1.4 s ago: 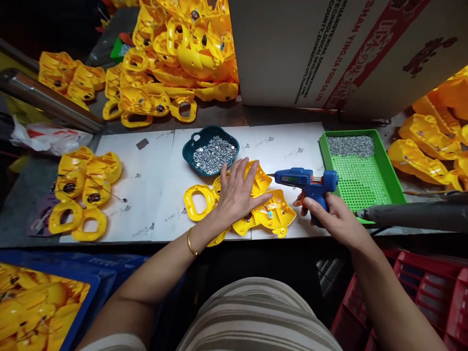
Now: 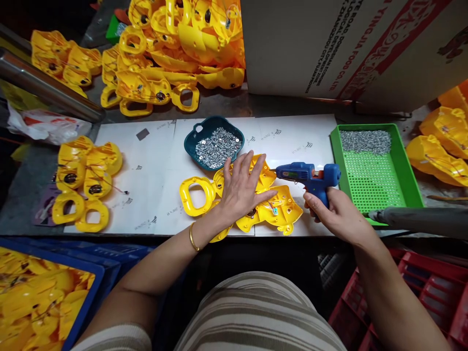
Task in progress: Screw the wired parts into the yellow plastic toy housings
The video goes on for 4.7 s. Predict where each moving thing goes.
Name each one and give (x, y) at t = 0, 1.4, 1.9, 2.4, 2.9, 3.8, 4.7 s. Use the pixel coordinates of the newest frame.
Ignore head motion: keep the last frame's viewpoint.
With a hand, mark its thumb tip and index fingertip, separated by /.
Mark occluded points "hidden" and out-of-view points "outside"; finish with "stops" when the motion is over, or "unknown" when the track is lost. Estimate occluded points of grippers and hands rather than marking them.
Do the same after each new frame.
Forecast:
blue hot glue gun: (312, 179) (306, 119) (303, 121) stops
yellow plastic toy housing: (263, 213) (256, 209) (253, 217) (258, 214) (252, 217) (252, 216) (247, 218)
left hand: (275, 191)/(264, 157) (255, 221)/(243, 189) (250, 232)/(238, 206) (255, 225)/(249, 205) (297, 220)/(294, 218) (291, 215)/(287, 217) (290, 225)/(290, 226)
right hand: (303, 194)/(312, 208) (305, 123)/(305, 131) (254, 215)/(252, 202) (309, 219)/(304, 213) (306, 224)/(299, 217) (303, 225)/(293, 207) (296, 225)/(285, 215)

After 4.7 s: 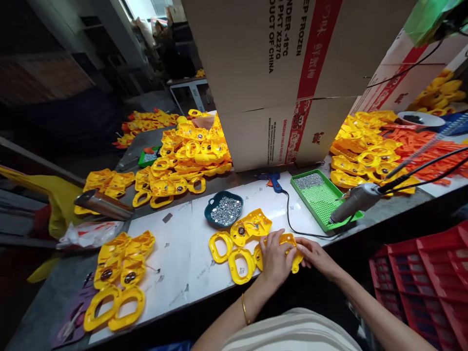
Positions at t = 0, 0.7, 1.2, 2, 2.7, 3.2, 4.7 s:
yellow plastic toy housing: (263, 257) (277, 262) (271, 258) stops
left hand: (294, 249)/(295, 251) (295, 243)/(290, 231) (235, 239)/(231, 235) (240, 241)/(240, 238) (265, 216)/(266, 215) (264, 217)/(264, 218) (266, 219)/(266, 222)
right hand: (296, 244)/(289, 244) (294, 238)/(288, 241) (248, 221)/(244, 221) (242, 224)/(238, 222) (267, 213)/(268, 212) (269, 209)/(267, 208) (270, 219)/(264, 218)

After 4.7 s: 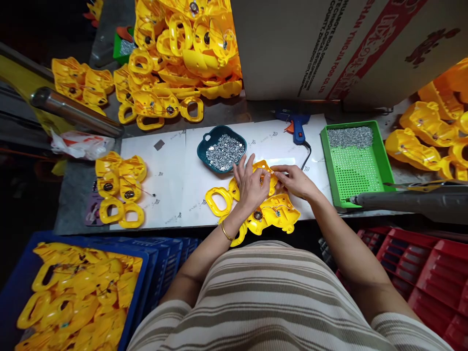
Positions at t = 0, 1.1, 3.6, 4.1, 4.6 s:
yellow plastic toy housing: (243, 187) (254, 201) hidden hidden hidden
yellow plastic toy housing: (109, 183) (109, 183) (109, 183) (109, 183) (137, 198)
yellow plastic toy housing: (131, 189) (131, 189) (131, 189) (129, 193) (164, 192)
left hand: (268, 175)/(266, 177) (264, 199)/(274, 182) (187, 211)/(190, 209) (147, 214)/(117, 213) (171, 215)/(151, 209)
right hand: (273, 175)/(267, 171) (266, 199)/(263, 189) unknown

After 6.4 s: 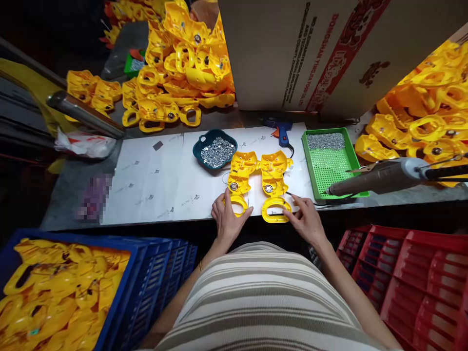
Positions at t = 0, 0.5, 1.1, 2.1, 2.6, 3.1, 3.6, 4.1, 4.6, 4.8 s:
left hand: (248, 209)/(227, 189) (269, 194)/(268, 186) (273, 187)/(273, 187) (268, 180)/(266, 181) (276, 177)/(276, 181) (267, 158)/(265, 156) (271, 190)/(270, 172) (265, 196)/(263, 177) stops
right hand: (287, 210)/(290, 198) (278, 189)/(278, 186) (274, 182)/(275, 183) (279, 190)/(279, 188) (282, 197)/(281, 194) (275, 188)/(278, 186) (272, 185)/(275, 182) (270, 194)/(269, 189) stops

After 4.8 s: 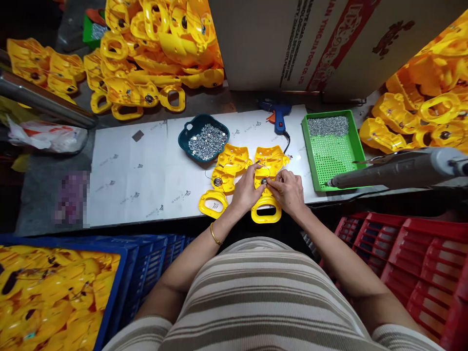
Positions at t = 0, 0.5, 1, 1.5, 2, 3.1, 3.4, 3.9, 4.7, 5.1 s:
yellow plastic toy housing: (224, 177) (224, 177) (224, 177) (224, 177) (224, 177) (224, 177) (224, 177) (224, 177) (230, 188) (229, 188)
left hand: (261, 186)/(260, 170) (260, 186)/(258, 170) (262, 188)/(260, 171) (265, 197)/(268, 197) (263, 196)/(264, 193) (264, 210)/(260, 191) (263, 208)/(261, 190) (259, 206)/(258, 193) (222, 197)/(216, 186) (222, 195)/(226, 192)
right hand: (267, 185)/(266, 184) (289, 160)/(284, 154) (277, 182)/(279, 185) (264, 191)/(267, 192) (265, 197)/(266, 194) (271, 192)/(270, 193) (272, 199)/(269, 192) (284, 202)/(270, 191) (233, 200)/(236, 194) (244, 183)/(244, 174)

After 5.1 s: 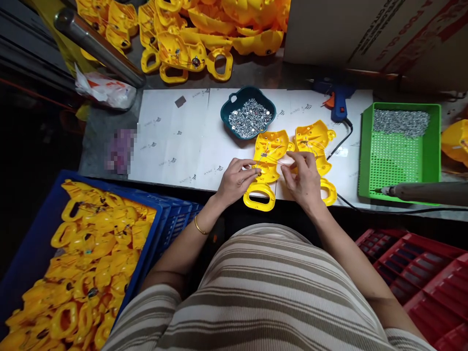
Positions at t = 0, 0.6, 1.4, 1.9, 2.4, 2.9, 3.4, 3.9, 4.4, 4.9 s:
left hand: (258, 174)/(261, 172) (270, 171)/(269, 167) (258, 177)/(251, 158) (262, 181)/(255, 158) (264, 175)/(252, 154) (268, 173)/(255, 145) (268, 170)/(260, 147) (266, 165)/(262, 146) (267, 172)/(262, 149) (265, 170)/(262, 149)
right hand: (284, 167)/(285, 157) (271, 178)/(273, 171) (264, 177)/(265, 173) (267, 170)/(269, 171) (270, 172)/(269, 169) (275, 171)/(273, 169) (275, 168)/(275, 168) (275, 162)/(277, 165) (271, 167)/(273, 164) (272, 166)/(275, 167)

